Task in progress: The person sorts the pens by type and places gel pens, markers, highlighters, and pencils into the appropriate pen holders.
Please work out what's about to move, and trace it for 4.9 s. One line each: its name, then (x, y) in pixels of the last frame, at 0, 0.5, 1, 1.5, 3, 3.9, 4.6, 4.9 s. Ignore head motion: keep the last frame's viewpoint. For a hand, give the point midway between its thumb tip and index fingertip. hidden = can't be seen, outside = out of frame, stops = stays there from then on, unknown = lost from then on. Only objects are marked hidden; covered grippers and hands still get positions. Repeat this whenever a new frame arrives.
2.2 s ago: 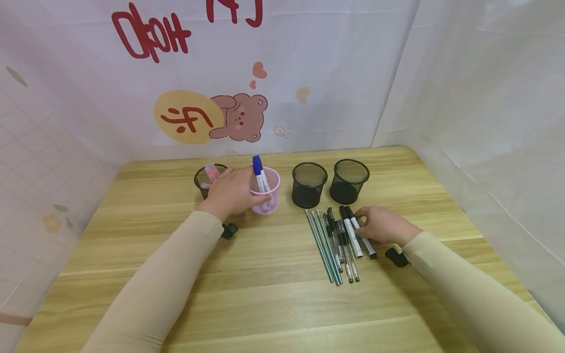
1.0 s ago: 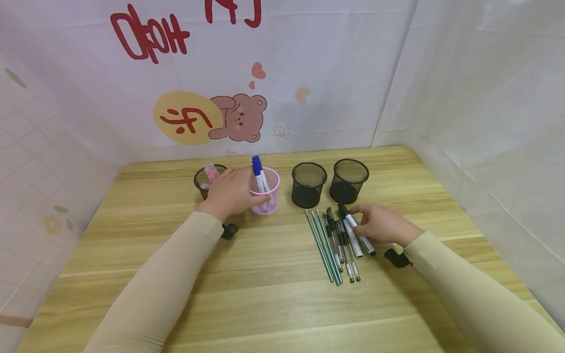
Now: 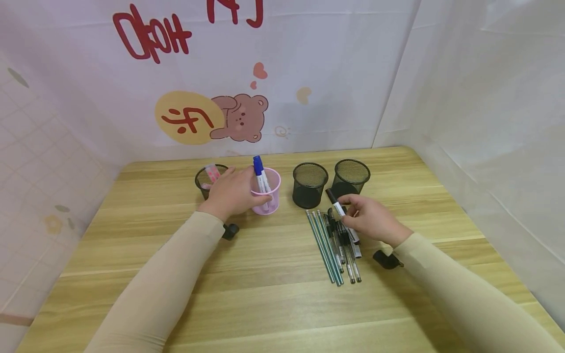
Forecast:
white marker with black cap: (343, 216) (330, 206) (314, 196) (296, 185) (270, 166) (268, 172) (268, 178) (262, 187)
right hand: (342, 213) (329, 206) (313, 195) (295, 184) (269, 165) (268, 171) (270, 177) (271, 176)

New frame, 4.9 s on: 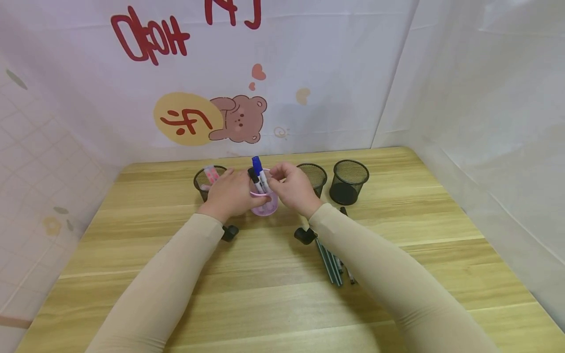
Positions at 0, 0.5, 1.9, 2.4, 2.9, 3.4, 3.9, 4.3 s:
right hand: (270, 177) (272, 179) (316, 201) (333, 210) (344, 220) (349, 228) stops

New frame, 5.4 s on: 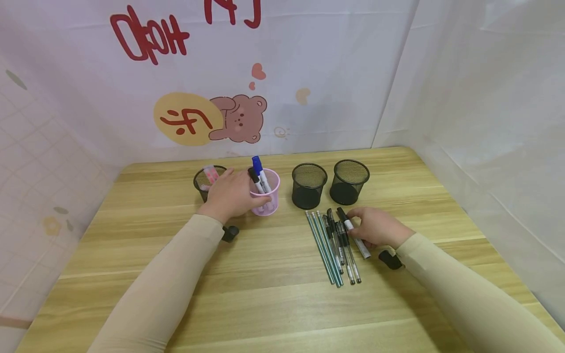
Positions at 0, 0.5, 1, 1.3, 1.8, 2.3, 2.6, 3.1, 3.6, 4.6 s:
white marker with black cap: (354, 232) (351, 229) (346, 224) (343, 221) (336, 216) (330, 213) (324, 209) (312, 203) (302, 196) (288, 186)
right hand: (349, 225) (348, 222) (344, 216) (340, 214) (334, 209) (328, 205) (321, 203) (310, 199) (301, 193) (287, 181)

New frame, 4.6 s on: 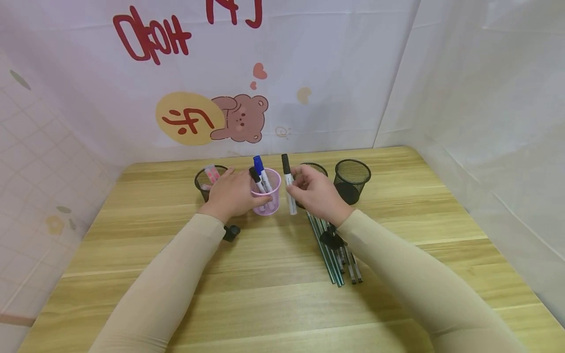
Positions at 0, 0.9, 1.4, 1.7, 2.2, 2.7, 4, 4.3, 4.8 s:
white marker with black cap: (290, 184) (277, 170) (273, 162) (272, 160) (266, 168) (265, 175) (264, 182) stops
right hand: (288, 180) (275, 166) (271, 158) (270, 157) (264, 164) (263, 171) (257, 180) (265, 174) (277, 167)

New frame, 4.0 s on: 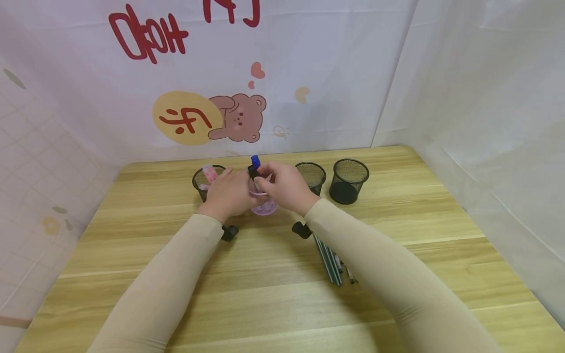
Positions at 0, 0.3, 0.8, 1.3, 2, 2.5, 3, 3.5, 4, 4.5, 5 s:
clear gel pen with black grip: (356, 257) (356, 257) (356, 257) (356, 257) (356, 257) (356, 257) (356, 257) (356, 257) (357, 251) (359, 249) (362, 244)
left hand: (264, 191) (264, 186) (264, 187) (264, 188) (264, 169) (299, 175) (304, 181) stops
right hand: (255, 180) (263, 173) (275, 166) (311, 167) (347, 198) (357, 222) (354, 230) (349, 240) (347, 241) (347, 238) (352, 234)

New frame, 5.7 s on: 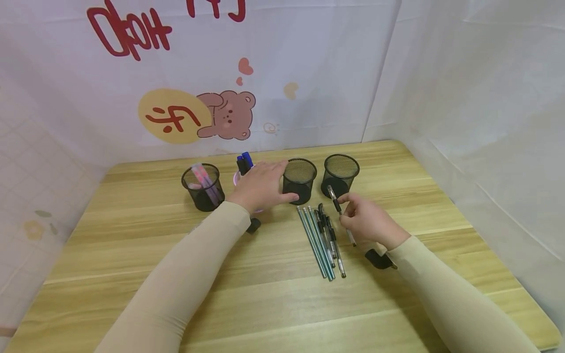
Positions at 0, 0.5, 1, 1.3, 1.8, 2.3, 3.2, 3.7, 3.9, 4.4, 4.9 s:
clear gel pen with black grip: (342, 216) (332, 195) (320, 172) (316, 158) (309, 152) (304, 160) (294, 175) stops
right hand: (342, 212) (333, 192) (320, 170) (317, 158) (311, 152) (305, 159) (302, 165) (303, 165) (306, 169) (321, 199) (331, 225)

